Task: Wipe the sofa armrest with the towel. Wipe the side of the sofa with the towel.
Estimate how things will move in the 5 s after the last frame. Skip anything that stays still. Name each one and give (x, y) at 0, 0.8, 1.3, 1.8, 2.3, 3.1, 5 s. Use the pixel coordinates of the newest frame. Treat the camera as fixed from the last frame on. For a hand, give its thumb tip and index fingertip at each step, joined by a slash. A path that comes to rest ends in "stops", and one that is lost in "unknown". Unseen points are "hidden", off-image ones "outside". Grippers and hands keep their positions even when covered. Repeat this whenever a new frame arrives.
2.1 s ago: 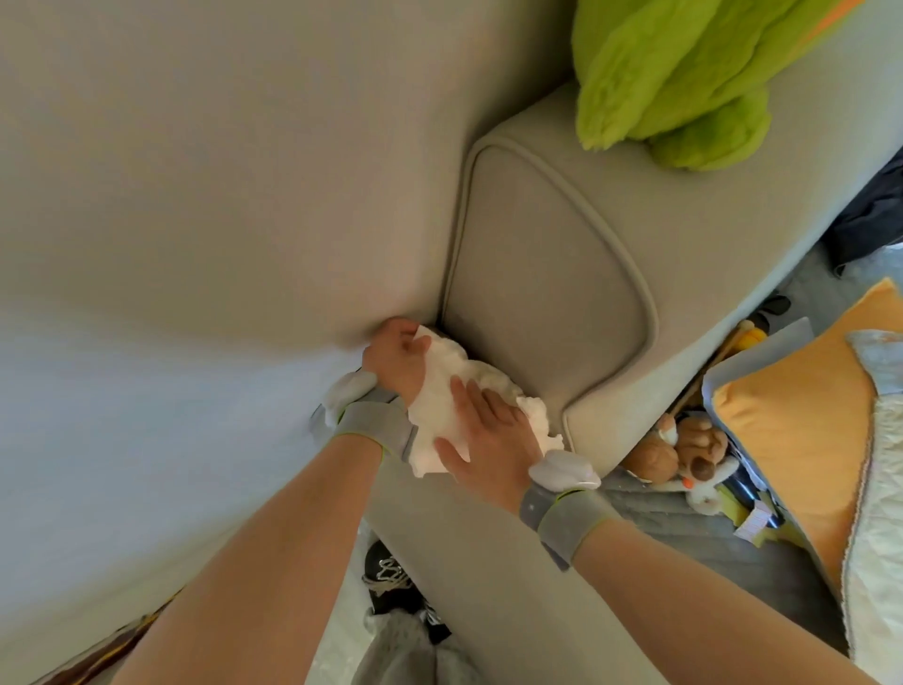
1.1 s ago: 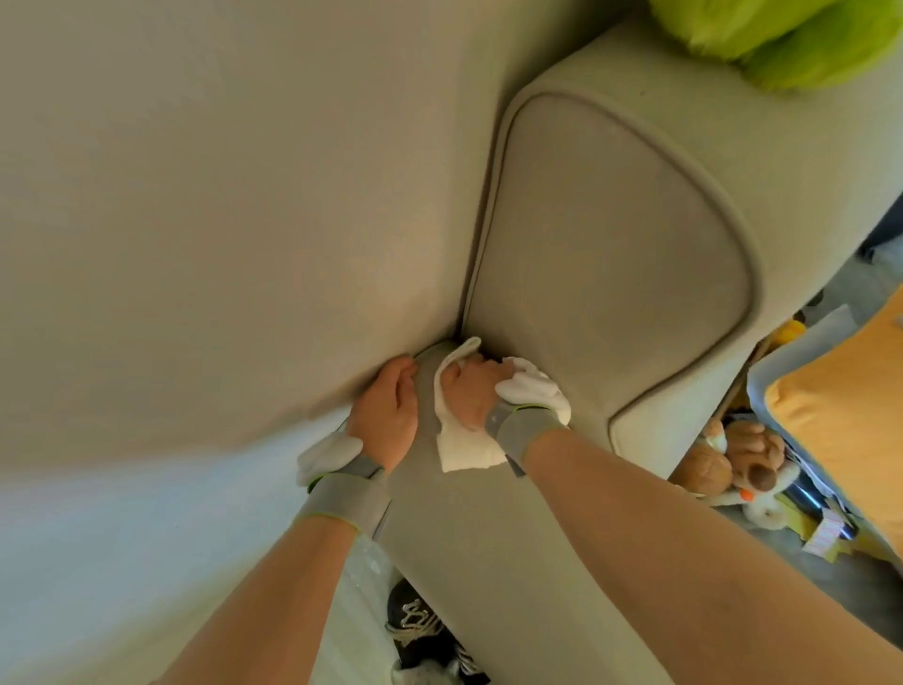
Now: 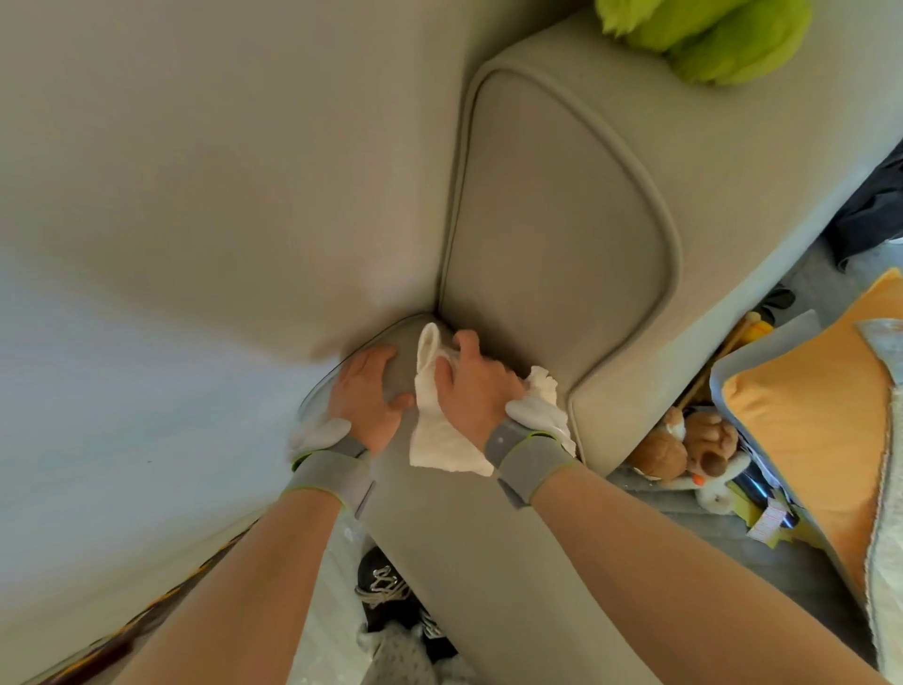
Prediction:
white towel: (440, 424) (427, 384) (486, 452) (548, 526) (539, 578) outside outside
left hand: (410, 390)/(392, 343) (411, 386)/(390, 343) (408, 391)/(391, 347) (427, 417)/(413, 379) (488, 519)/(488, 528) outside outside
right hand: (441, 355)/(454, 338) (446, 343)/(451, 341) (489, 416)/(496, 398) (558, 443)/(560, 462) (536, 498)/(519, 509) outside outside

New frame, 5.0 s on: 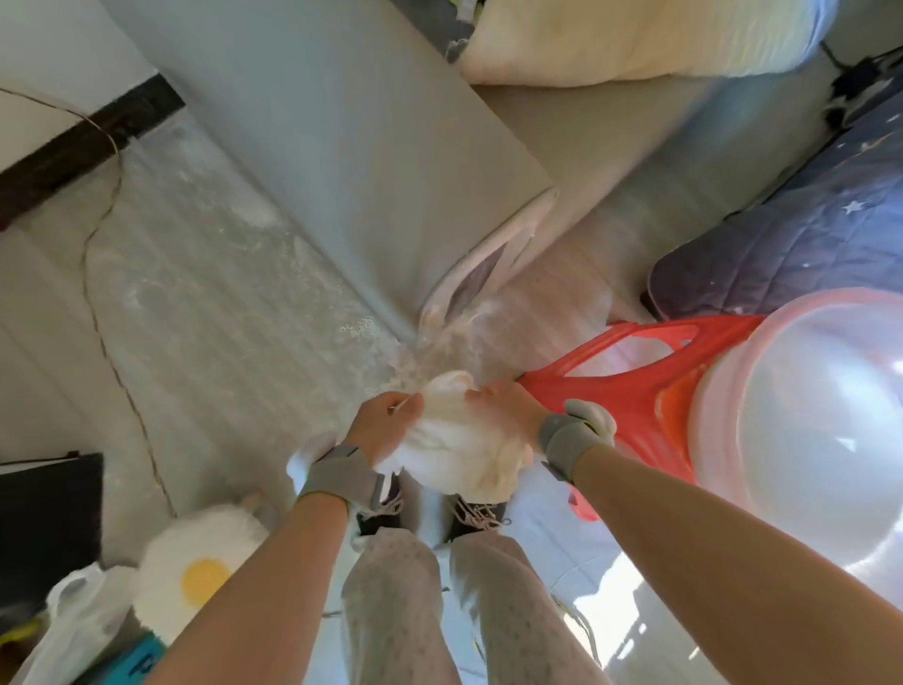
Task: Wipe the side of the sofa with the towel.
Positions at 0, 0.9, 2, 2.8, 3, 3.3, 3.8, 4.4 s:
white towel: (454, 438) (424, 414) (391, 350) (416, 353) (421, 361) (420, 381) (422, 347) (391, 347)
left hand: (419, 392)/(423, 405) (401, 366)/(403, 369) (364, 325)/(346, 315) (403, 329)/(402, 318) (408, 339)/(411, 327) (404, 354)/(407, 349) (400, 326)/(395, 320) (374, 322)/(370, 312)
right hand: (467, 396)/(475, 416) (419, 398)/(427, 392) (361, 335)/(352, 330) (364, 225)/(366, 190) (362, 227)/(367, 194) stops

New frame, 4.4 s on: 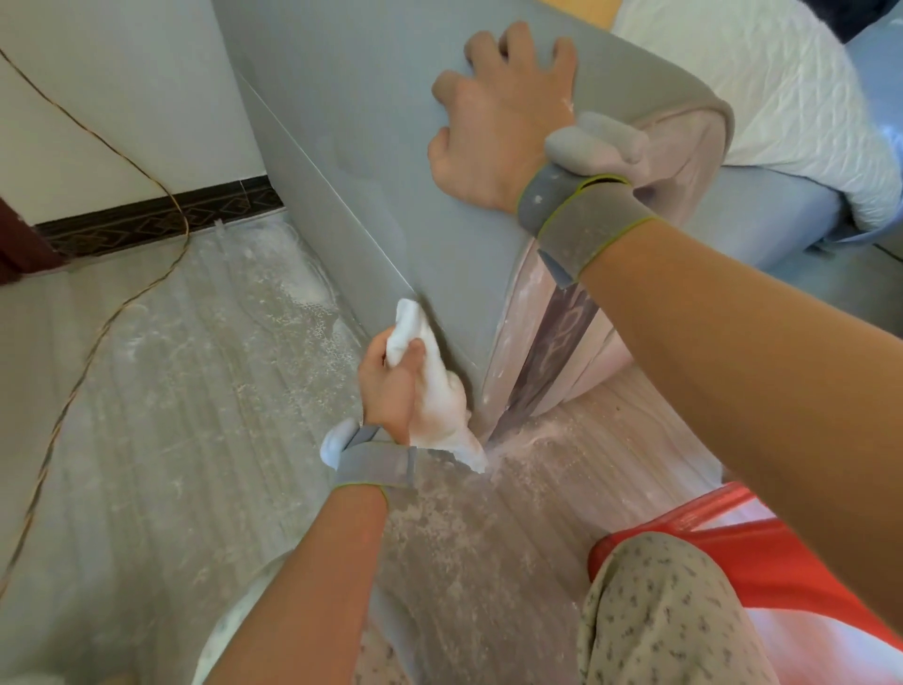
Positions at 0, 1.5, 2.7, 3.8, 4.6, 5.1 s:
white towel: (435, 393) (534, 382) (670, 284) (652, 253) (652, 297) (570, 369)
left hand: (417, 344)/(416, 330) (568, 290)/(559, 287) (540, 110)/(546, 87) (546, 94)/(559, 69) (543, 93)/(559, 66) (552, 117)/(550, 93)
right hand: (453, 127)/(460, 103) (608, 265)/(588, 237) (744, 170)/(757, 158) (661, 166)/(657, 115) (544, 282)/(508, 251) (612, 236)/(589, 203)

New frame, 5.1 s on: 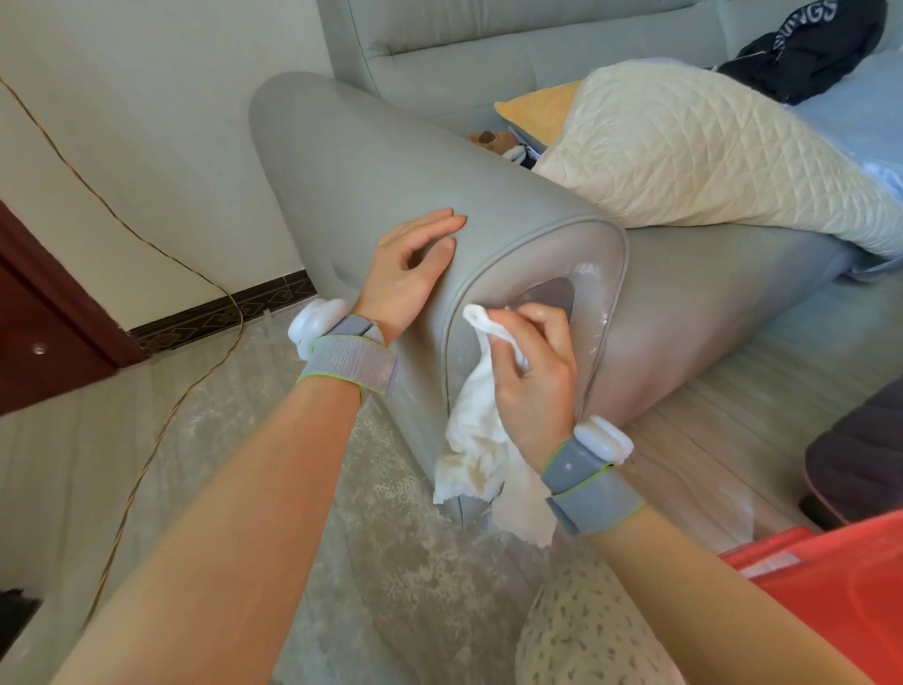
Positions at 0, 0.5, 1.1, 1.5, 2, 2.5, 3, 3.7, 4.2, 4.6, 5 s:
white towel: (484, 438) (466, 437) (472, 463) (457, 487) (505, 427) (523, 383) (555, 378) (554, 352) (596, 320) (584, 388) (599, 335)
left hand: (455, 244)/(462, 221) (454, 236)/(466, 217) (449, 236)/(463, 214) (448, 237)/(467, 215) (476, 225)/(477, 220) (523, 219)/(493, 204) (533, 220)/(506, 205) (547, 199)/(530, 206) stops
right hand: (509, 328)/(486, 305) (478, 392)/(459, 380) (484, 374)/(459, 354) (456, 452)/(439, 434) (535, 344)/(531, 317) (555, 283)/(551, 276) (602, 282)/(617, 278) (617, 267)/(620, 268) (620, 256)/(621, 237) (615, 317)/(611, 303) (629, 271)/(628, 252)

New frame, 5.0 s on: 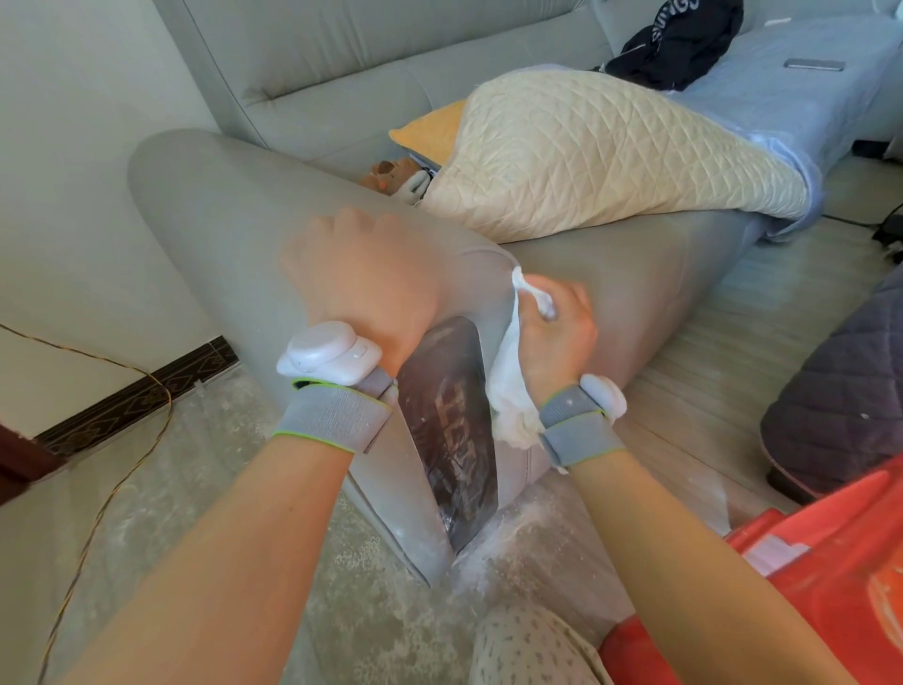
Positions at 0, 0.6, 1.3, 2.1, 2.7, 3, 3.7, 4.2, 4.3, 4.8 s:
white towel: (509, 370) (511, 462) (505, 457) (475, 468) (459, 450) (455, 449) (464, 497) (432, 491) (438, 492) (413, 502)
left hand: (403, 247)/(395, 257) (402, 249)/(394, 258) (404, 247)/(394, 257) (399, 248)/(398, 255) (379, 368)/(357, 330) (355, 450)/(316, 414) (347, 472)/(303, 426) (349, 475)/(294, 430) (350, 472)/(294, 433) (350, 482)/(308, 446)
right hand: (525, 296)/(520, 277) (534, 398)/(530, 386) (521, 424)/(504, 410) (499, 380)/(512, 370) (475, 345)/(480, 356) (467, 377)/(468, 359) (480, 409)/(469, 385) (429, 442)/(409, 418) (434, 434)/(413, 417) (417, 450)/(398, 430)

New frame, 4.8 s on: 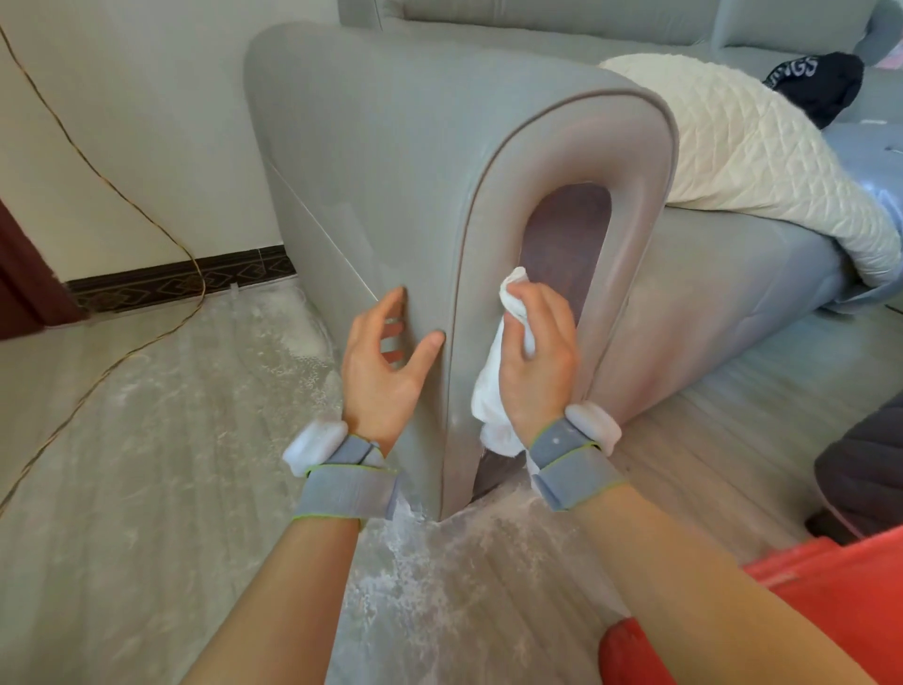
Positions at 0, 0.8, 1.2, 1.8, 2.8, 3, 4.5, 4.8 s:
white towel: (495, 374) (440, 498) (456, 519) (451, 535) (519, 467) (515, 385) (471, 561) (455, 499)
left hand: (439, 330)/(403, 284) (409, 400)/(407, 378) (412, 405)/(410, 391) (440, 473)/(453, 495) (462, 478)/(460, 498) (448, 469)/(434, 478) (434, 483)/(435, 478) (417, 488)/(432, 476)
right hand: (515, 321)/(505, 291) (455, 454)/(436, 437) (476, 458)/(459, 445) (467, 463)/(470, 451) (526, 429)/(541, 443) (534, 359)/(555, 356) (482, 496)/(491, 488) (449, 498)/(453, 473)

